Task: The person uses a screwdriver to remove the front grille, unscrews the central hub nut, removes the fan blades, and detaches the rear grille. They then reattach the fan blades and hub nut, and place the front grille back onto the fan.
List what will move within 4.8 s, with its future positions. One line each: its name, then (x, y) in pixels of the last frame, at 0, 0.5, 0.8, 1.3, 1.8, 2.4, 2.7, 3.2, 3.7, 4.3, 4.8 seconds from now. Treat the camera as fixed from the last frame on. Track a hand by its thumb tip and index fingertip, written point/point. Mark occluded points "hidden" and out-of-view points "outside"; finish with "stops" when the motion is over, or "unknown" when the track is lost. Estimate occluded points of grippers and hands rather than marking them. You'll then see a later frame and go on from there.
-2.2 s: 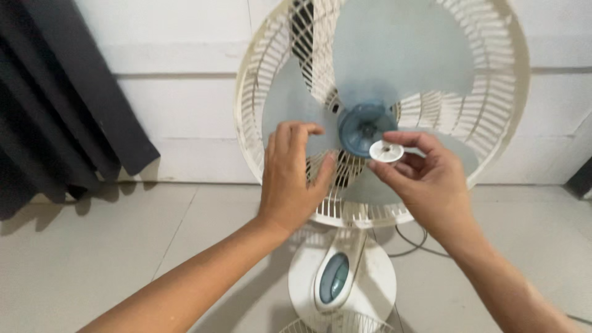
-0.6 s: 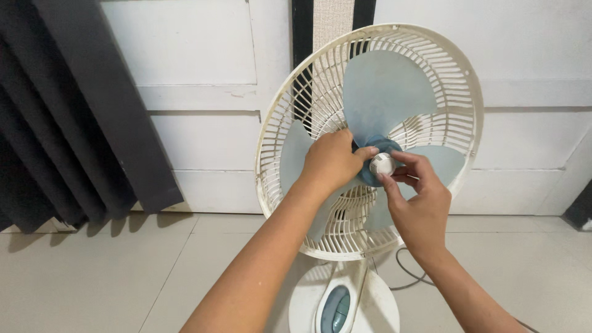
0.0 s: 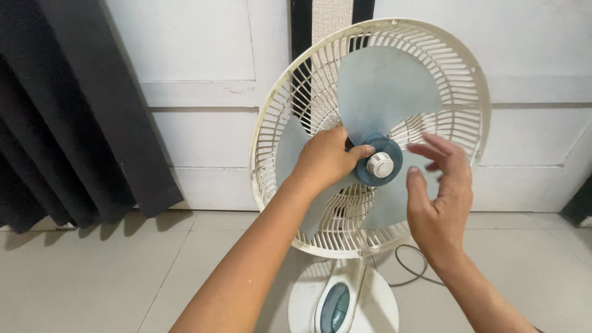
left hand: (372, 152)/(345, 149) (369, 151)/(349, 146) (368, 151)/(349, 146) (367, 149)/(351, 144) (367, 149)/(352, 139) (363, 151)/(348, 143) (364, 151)/(347, 146) (362, 151)/(348, 147) (354, 148)/(339, 138) outside outside
right hand: (409, 173)/(417, 137) (400, 180)/(405, 133) (399, 182)/(403, 142) (399, 185)/(396, 147) (390, 190)/(385, 158) (386, 170)/(390, 154) (364, 173)/(380, 158) (365, 173)/(379, 164) (371, 176)/(383, 152) outside outside

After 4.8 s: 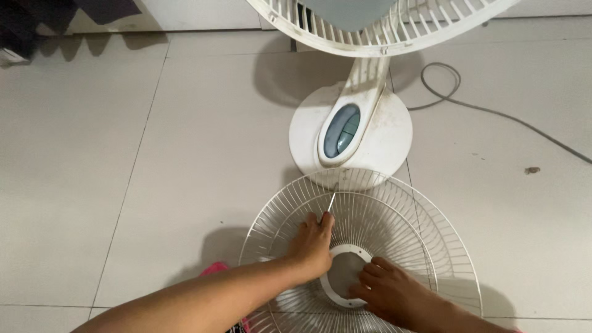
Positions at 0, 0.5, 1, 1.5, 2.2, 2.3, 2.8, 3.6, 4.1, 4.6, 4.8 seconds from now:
white wire front grille: (352, 276) (370, 250) outside hidden outside outside outside outside outside outside outside
red-handled screwdriver: (327, 215) (408, 174) outside outside outside outside outside outside outside outside outside
left hand: (326, 253)/(329, 221) (412, 189)/(405, 173) outside outside outside outside outside outside outside outside outside
right hand: (365, 316)/(353, 292) (379, 282)/(380, 273) (536, 197)/(475, 131) outside outside outside outside outside outside outside outside

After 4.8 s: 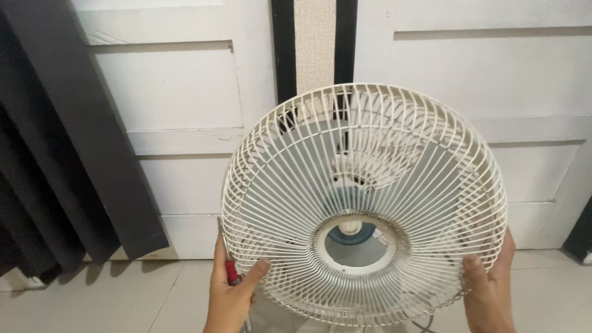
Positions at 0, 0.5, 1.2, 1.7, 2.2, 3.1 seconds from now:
white wire front grille: (357, 237) (362, 232) (368, 213) (366, 219) (365, 218) (351, 223)
red-handled screwdriver: (231, 272) (229, 280) (229, 250) (230, 255) (239, 263) (247, 273)
left hand: (268, 256)/(226, 226) (267, 262)/(236, 225) (274, 246)/(247, 226) (272, 249)/(248, 230) (272, 252)/(248, 230) (278, 267)/(265, 256)
right hand: (470, 251)/(497, 220) (475, 238)/(488, 212) (473, 216)/(481, 200) (488, 226)/(490, 197) (486, 217)/(487, 197) (496, 249)/(495, 215)

